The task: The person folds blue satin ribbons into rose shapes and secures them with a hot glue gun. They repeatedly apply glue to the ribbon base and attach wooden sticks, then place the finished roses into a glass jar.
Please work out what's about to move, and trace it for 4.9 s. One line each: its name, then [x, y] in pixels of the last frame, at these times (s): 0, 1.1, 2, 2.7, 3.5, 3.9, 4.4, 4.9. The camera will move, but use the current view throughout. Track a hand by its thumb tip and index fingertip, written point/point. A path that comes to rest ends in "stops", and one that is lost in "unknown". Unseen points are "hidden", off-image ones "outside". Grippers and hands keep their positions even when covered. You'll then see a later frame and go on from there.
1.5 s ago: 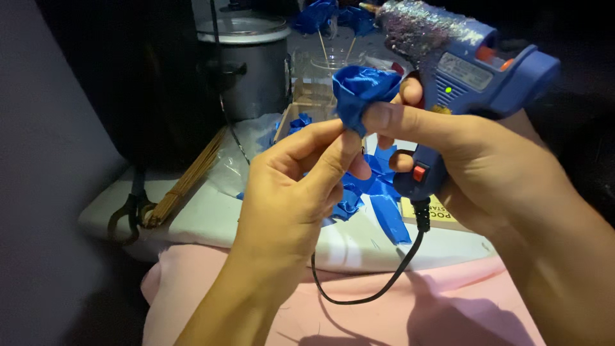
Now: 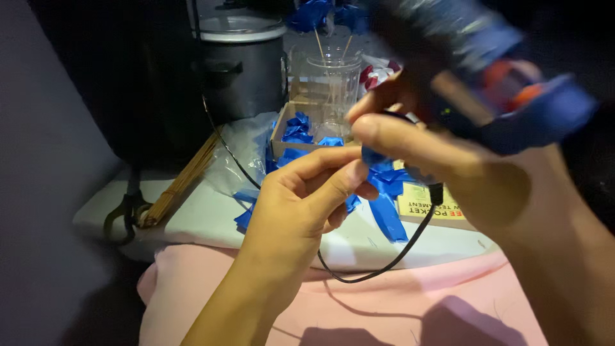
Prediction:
blue hot glue gun: [476, 86] [475, 99] [479, 173] [499, 189] [470, 146] [473, 157] [455, 149] [441, 166]
blue ribbon rose on a wooden stick: [377, 154] [368, 126] [382, 156] [340, 148] [350, 101] [289, 100] [291, 89] [264, 71]
blue satin ribbon petal: hidden hidden hidden hidden [396, 174] [342, 155] [340, 150] [317, 129]
left hand: [357, 166]/[370, 156] [348, 166]/[365, 153] [365, 182]/[370, 200] [349, 179]/[334, 173] [381, 160]/[376, 167] [328, 146]/[317, 156] [326, 142]/[321, 146] [303, 128]/[297, 129]
right hand: [374, 127]/[375, 100] [370, 138]/[401, 113] [424, 195]/[437, 182] [449, 188]/[454, 192] [414, 167]/[422, 164] [437, 153]/[439, 194] [424, 145]/[436, 195] [417, 175]/[439, 220]

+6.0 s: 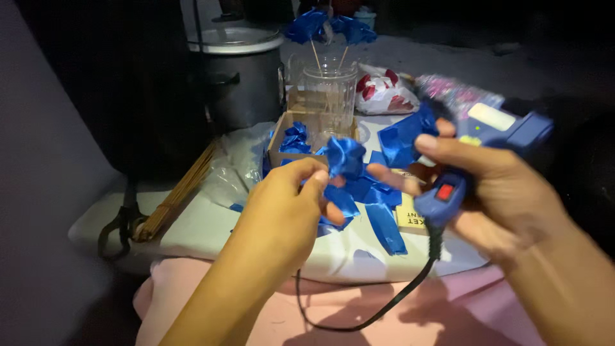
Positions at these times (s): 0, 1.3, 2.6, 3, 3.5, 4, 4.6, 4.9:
blue hot glue gun: [478, 130] [403, 125] [413, 147] [393, 151] [438, 129] [434, 120] [423, 142] [406, 147]
blue ribbon rose on a wooden stick: [345, 158] [358, 180] [309, 137] [308, 138] [303, 131] [323, 145] [310, 149] [319, 146]
blue satin ribbon petal: [407, 137] [364, 192] [300, 162] [302, 163] [325, 156] hidden hidden hidden
left hand: [327, 169]/[338, 175] [342, 184]/[325, 191] [301, 144]/[301, 183] [305, 146]/[301, 182] [294, 148]/[280, 195] [307, 158]/[291, 199] [297, 164]/[299, 205] [305, 152]/[308, 200]
right hand: [427, 139]/[429, 138] [348, 168]/[364, 148] [327, 196]/[357, 150] [315, 197]/[343, 155] [354, 165]/[358, 154] [368, 143]/[373, 149] [374, 141]/[367, 159] [353, 166]/[348, 169]

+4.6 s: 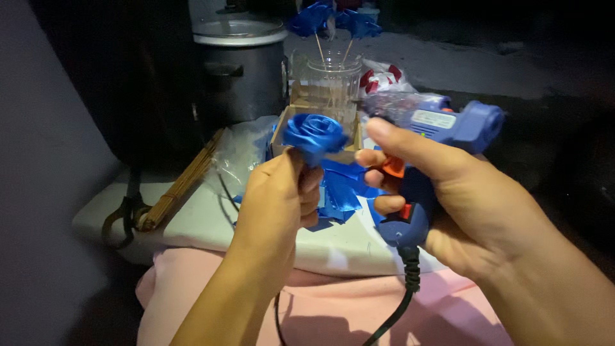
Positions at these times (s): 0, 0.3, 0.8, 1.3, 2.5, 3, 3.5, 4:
blue hot glue gun: [432, 130] [414, 134] [441, 109] [444, 100] [447, 123] [446, 125] [466, 138] [452, 142]
blue ribbon rose on a wooden stick: [315, 136] [326, 132] [324, 131] [329, 131] [331, 127] [365, 153] [346, 164] [351, 172]
left hand: [302, 151]/[303, 193] [311, 139]/[312, 188] [323, 145]/[314, 184] [343, 168]/[325, 187] [308, 137]/[323, 173] [353, 141]/[333, 154] [335, 188]/[357, 189] [329, 190]/[358, 199]
right hand: [382, 128]/[374, 147] [359, 152]/[355, 157] [361, 154]/[359, 135] [362, 141]/[390, 136] [397, 109]/[393, 144] [380, 149]/[381, 156] [412, 164]/[415, 151] [372, 199]/[400, 167]

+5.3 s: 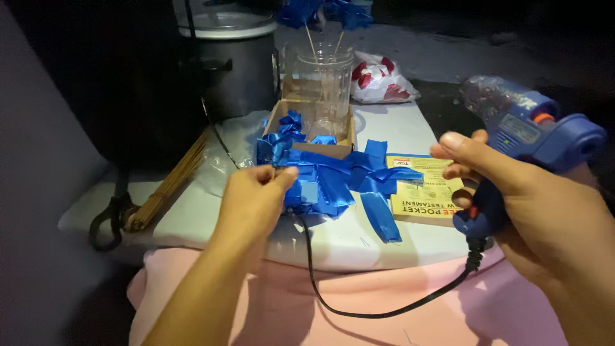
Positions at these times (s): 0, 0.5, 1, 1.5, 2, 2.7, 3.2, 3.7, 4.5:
blue hot glue gun: [519, 139] [515, 146] [508, 154] [457, 153] [463, 148] [435, 162] [439, 163] [458, 155] [504, 137]
blue ribbon rose on a wooden stick: [274, 152] [317, 104] [317, 126] [351, 77] [390, 179] [245, 131] [223, 120] [194, 113] [335, 154]
blue satin ribbon petal: hidden hidden hidden [385, 124] [385, 148] [328, 154] [319, 141] [302, 125] [449, 135]
left hand: [292, 169]/[291, 187] [312, 127]/[306, 123] [309, 134]/[300, 125] [366, 134]/[360, 99] [362, 183]/[371, 147] [324, 158]/[314, 162] [307, 148]/[297, 150] [289, 133]/[284, 134] [341, 181]/[361, 176]
right hand: [453, 140]/[458, 149] [444, 154]/[456, 160] [439, 161]/[445, 162] [428, 138]/[409, 157] [418, 160]/[412, 157] [416, 154]/[418, 210] [414, 158]/[426, 207] [429, 149]/[421, 189] [466, 133]/[473, 143]

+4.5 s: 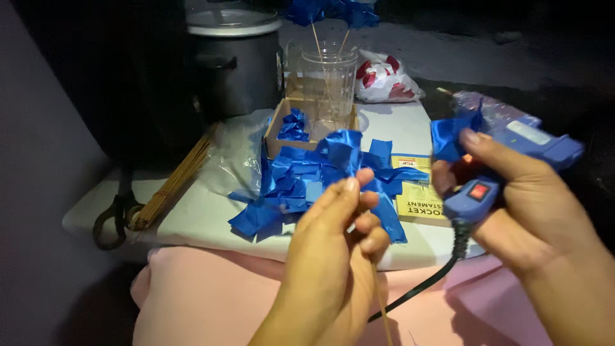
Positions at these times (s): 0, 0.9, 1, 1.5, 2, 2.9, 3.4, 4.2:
blue hot glue gun: [509, 139] [467, 114] [465, 113] [459, 115] [498, 101] [495, 89] [478, 100] [437, 123]
blue ribbon rose on a wooden stick: [341, 154] [386, 157] [383, 156] [390, 169] [363, 126] [372, 107] [376, 132] [359, 127]
blue satin ribbon petal: [455, 136] [395, 181] [393, 180] [397, 185] hidden hidden hidden hidden
left hand: [347, 180]/[366, 176] [375, 170]/[350, 183] [379, 181]/[351, 183] [378, 184]/[355, 182] [349, 144]/[358, 161] [350, 142]/[377, 164] [355, 167]/[362, 168] [329, 167]/[324, 144]
right hand: [472, 134]/[479, 144] [406, 173]/[435, 160] [402, 175]/[433, 156] [386, 152]/[416, 141] [428, 115]/[429, 118] [406, 130]/[431, 116] [414, 121]/[408, 134] [381, 127]/[366, 138]

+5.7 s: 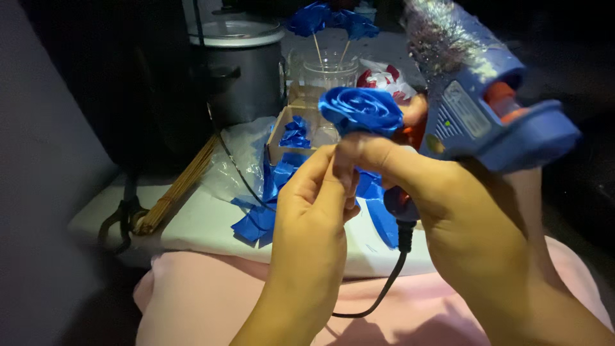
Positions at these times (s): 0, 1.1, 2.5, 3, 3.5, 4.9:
blue hot glue gun: [471, 101] [495, 91] [485, 156] [525, 157] [536, 176] [515, 188]
blue ribbon rose on a wooden stick: [361, 111] [374, 100] [307, 135] [257, 128] [330, 133] [311, 105]
left hand: [344, 156]/[368, 166] [364, 146]/[380, 152] [305, 151]/[326, 166] [282, 147]/[296, 146] [317, 149]/[313, 152] [309, 129]/[294, 131]
right hand: [369, 154]/[376, 150] [378, 121]/[416, 115] [431, 144]/[414, 156] [464, 157]/[468, 162] [469, 177]/[476, 184] [460, 191]/[464, 193]

